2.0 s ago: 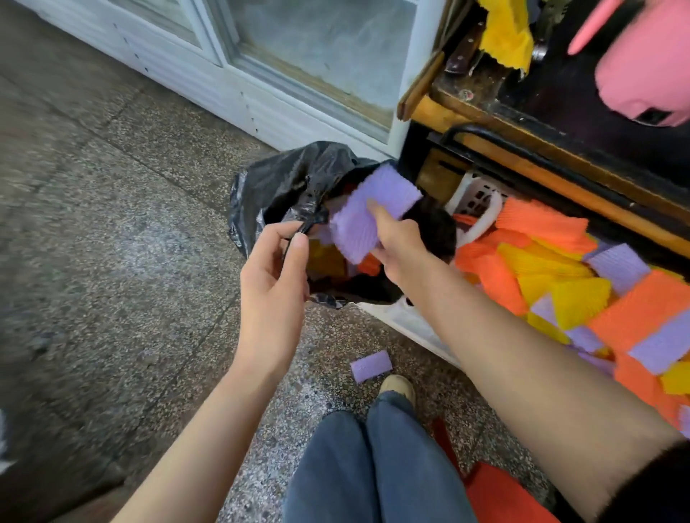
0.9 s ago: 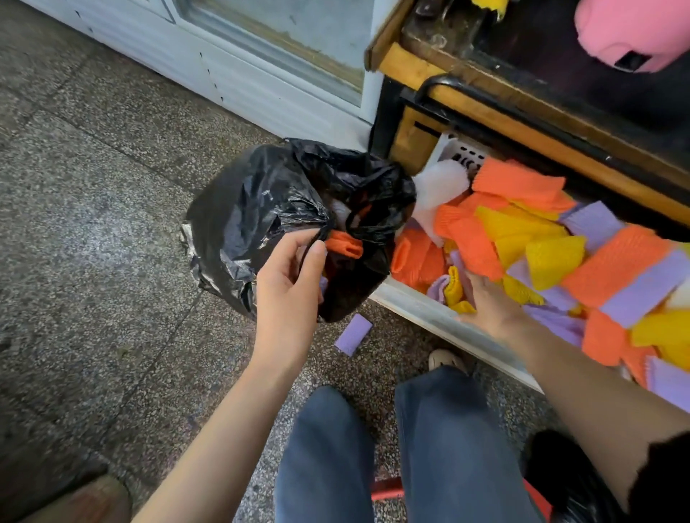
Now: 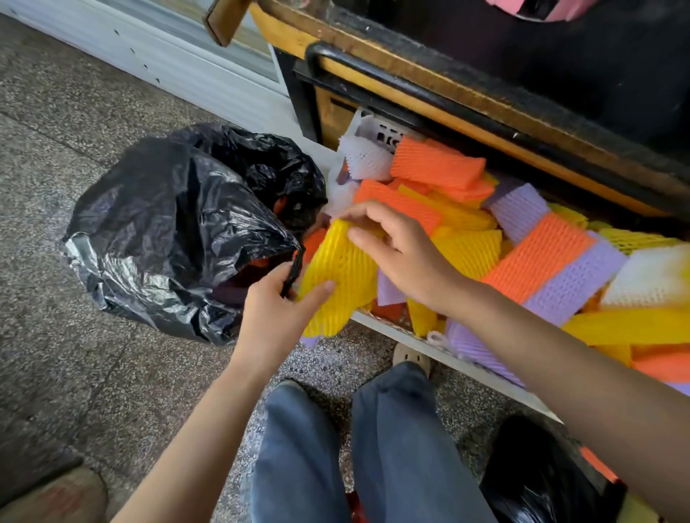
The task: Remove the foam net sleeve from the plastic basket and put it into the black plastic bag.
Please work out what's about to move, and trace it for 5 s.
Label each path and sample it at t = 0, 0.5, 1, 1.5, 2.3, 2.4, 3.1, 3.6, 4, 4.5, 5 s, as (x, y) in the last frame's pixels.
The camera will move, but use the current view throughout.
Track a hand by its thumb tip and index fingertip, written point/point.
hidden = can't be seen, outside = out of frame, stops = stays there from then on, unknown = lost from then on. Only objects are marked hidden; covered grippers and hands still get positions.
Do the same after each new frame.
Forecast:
black plastic bag: (189, 237) (202, 241) (208, 251) (209, 263) (212, 258) (212, 257) (195, 254) (166, 271) (80, 269) (38, 342) (106, 332)
bunch of yellow and orange foam net sleeves: (339, 277) (302, 273) (309, 280) (327, 282) (315, 285) (314, 285) (309, 272) (329, 239) (281, 285) (203, 278) (222, 370)
left hand: (332, 279)/(324, 274) (310, 267)/(306, 271) (319, 274)/(322, 272) (344, 287)/(328, 282) (335, 287)/(319, 279) (335, 288)/(319, 281) (320, 271)/(294, 267) (266, 287)/(273, 295) (41, 341)/(84, 341) outside/(11, 469) outside/(3, 481)
right hand: (348, 228)/(334, 217) (408, 228)/(417, 195) (386, 244)/(384, 229) (427, 293)/(456, 242) (394, 316)/(392, 255) (390, 315)/(390, 250) (366, 253)/(380, 230) (301, 283)/(328, 229) (207, 331)/(217, 278) (98, 353)/(131, 323) (242, 289)/(238, 253)

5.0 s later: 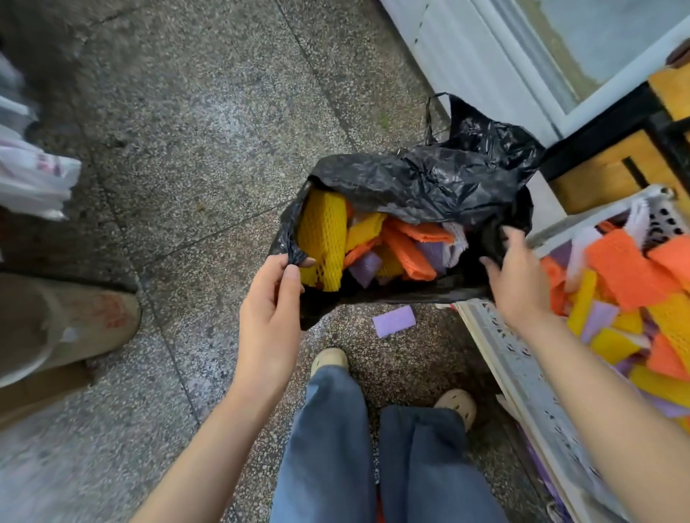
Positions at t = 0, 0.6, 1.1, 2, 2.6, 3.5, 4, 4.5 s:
black plastic bag: (399, 221) (321, 284) (324, 294) (332, 309) (330, 317) (347, 345) (402, 368) (436, 403)
purple foam net sleeve: (394, 320) (394, 320) (394, 320) (389, 326) (358, 290) (387, 346) stops
left hand: (292, 264)/(305, 286) (273, 283)/(284, 294) (289, 295)/(292, 295) (309, 288)/(310, 286) (294, 308)/(291, 300) (314, 316)/(314, 307) (370, 315)/(365, 306) (591, 329)/(580, 307)
right hand: (480, 261)/(502, 230) (383, 253)/(385, 259) (362, 273)/(355, 268) (405, 334)/(402, 324) (364, 290)/(370, 277) (382, 329)/(388, 314) (443, 350)/(450, 330) (590, 373)/(629, 348)

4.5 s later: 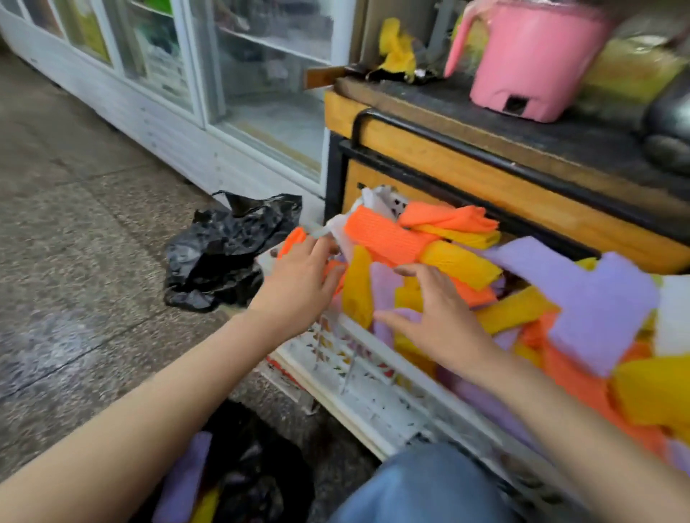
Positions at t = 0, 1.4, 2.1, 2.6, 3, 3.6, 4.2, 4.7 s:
black plastic bag: (237, 469) (237, 469) (237, 469) (237, 469) (237, 469) (237, 469) (181, 520) (166, 522)
bunch of yellow, purple and orange foam net sleeves: (358, 289) (470, 307) (530, 312) (471, 328) (404, 314) (233, 320) (261, 368) (277, 395)
left hand: (349, 264)/(337, 254) (484, 311)/(458, 277) (544, 336)/(528, 334) (516, 373)/(483, 335) (456, 375)/(387, 312) (162, 382)/(191, 335) (183, 504)/(157, 451) (139, 462)/(135, 464)
right hand: (376, 312)/(395, 270) (598, 321)/(645, 291) (641, 305)/(673, 286) (564, 374)/(604, 338) (559, 364)/(585, 327) (213, 383)/(244, 327) (222, 395)/(260, 364) (237, 422)/(270, 391)

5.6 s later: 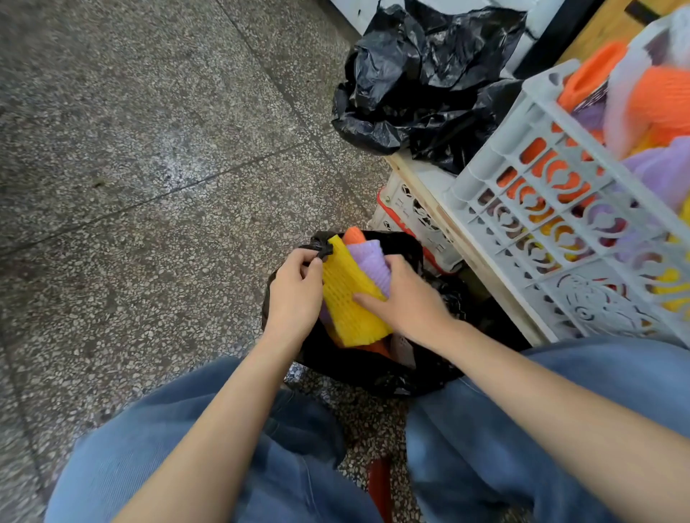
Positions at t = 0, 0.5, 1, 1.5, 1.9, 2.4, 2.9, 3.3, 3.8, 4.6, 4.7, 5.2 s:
black plastic bag: (361, 334) (356, 319) (374, 321) (422, 329) (417, 342) (423, 329) stops
bunch of yellow, purple and orange foam net sleeves: (356, 289) (388, 298) stops
bunch of purple foam net sleeves with an orange one: hidden hidden hidden (673, 188) (673, 188) (673, 188) (673, 188) outside outside (660, 188) (638, 185) (537, 158)
left hand: (313, 257)/(325, 260) (323, 254)/(332, 256) (353, 255)/(364, 258) (388, 263)/(393, 264) (403, 281)/(396, 274) outside (666, 159)/(649, 152) outside outside outside/(675, 177) (678, 193)/(647, 178) (573, 145)/(534, 135)
right hand: (349, 295)/(377, 265) (380, 314)/(412, 268) (425, 346)/(443, 369) (518, 315)/(525, 316) (527, 338)/(530, 316) outside outside outside outside outside (659, 221)/outside outside

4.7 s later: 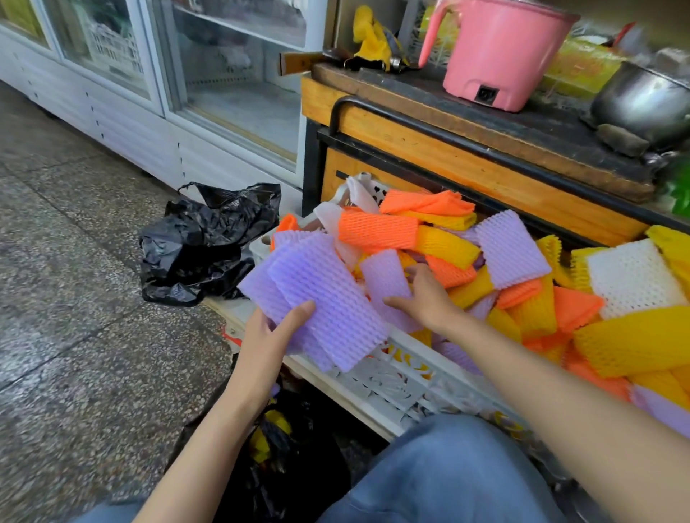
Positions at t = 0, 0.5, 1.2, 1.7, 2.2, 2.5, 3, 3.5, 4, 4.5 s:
black plastic bag: (270, 453) (270, 453) (270, 453) (270, 453) (270, 453) (270, 453) (249, 471) (251, 477) (244, 487) (235, 485)
bunch of purple foam net sleeves with an orange one: (315, 299) (254, 298) (216, 321) (218, 345) (242, 391) (266, 389) (297, 379) (305, 383) (237, 443) (238, 406)
left hand: (315, 305)/(313, 295) (248, 294)/(252, 282) (228, 329)/(208, 315) (230, 345)/(210, 327) (220, 401)/(226, 395) (229, 408)/(250, 395) (263, 460)/(243, 409) (248, 436)/(244, 427) (167, 420)/(173, 423) (172, 410)/(174, 412)
right hand: (384, 299)/(404, 272) (316, 252)/(311, 233) (266, 246)/(277, 243) (274, 279)/(267, 272) (245, 424)/(258, 348) (243, 416)/(278, 366) (281, 388)/(315, 360) (292, 392)/(324, 363) (237, 459)/(253, 416) (249, 410)/(267, 374)

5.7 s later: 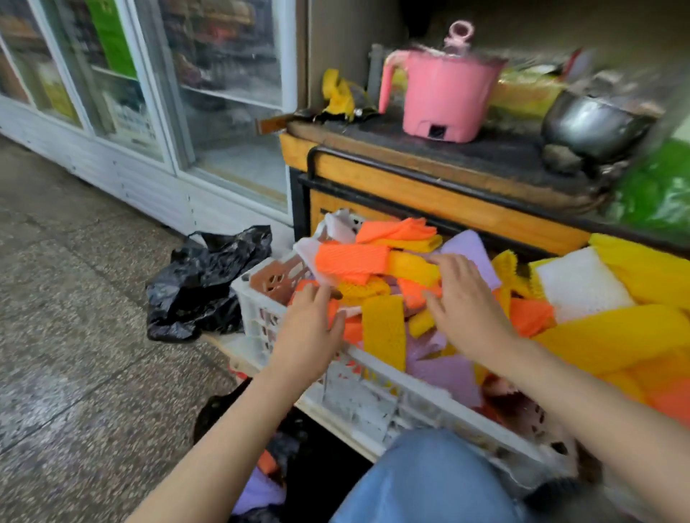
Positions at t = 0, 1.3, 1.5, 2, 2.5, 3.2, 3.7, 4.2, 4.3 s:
bunch of yellow foam net sleeves with a purple one: (384, 331) (426, 265) (391, 271) (379, 302) (422, 285) (464, 287) (443, 262) (269, 325) (255, 348)
left hand: (348, 307)/(341, 294) (449, 243)/(432, 227) (407, 261)/(388, 243) (389, 288)/(366, 270) (449, 283)/(435, 276) (472, 289)/(446, 263) (447, 272)/(416, 244) (238, 363)/(252, 343) (233, 382)/(242, 361)
right hand: (428, 290)/(435, 264) (449, 281)/(446, 243) (460, 299)/(480, 250) (481, 270)/(494, 259) (451, 324)/(450, 302) (639, 297)/(665, 262) (474, 258)/(487, 228) (248, 368)/(275, 316) (244, 383)/(267, 333)

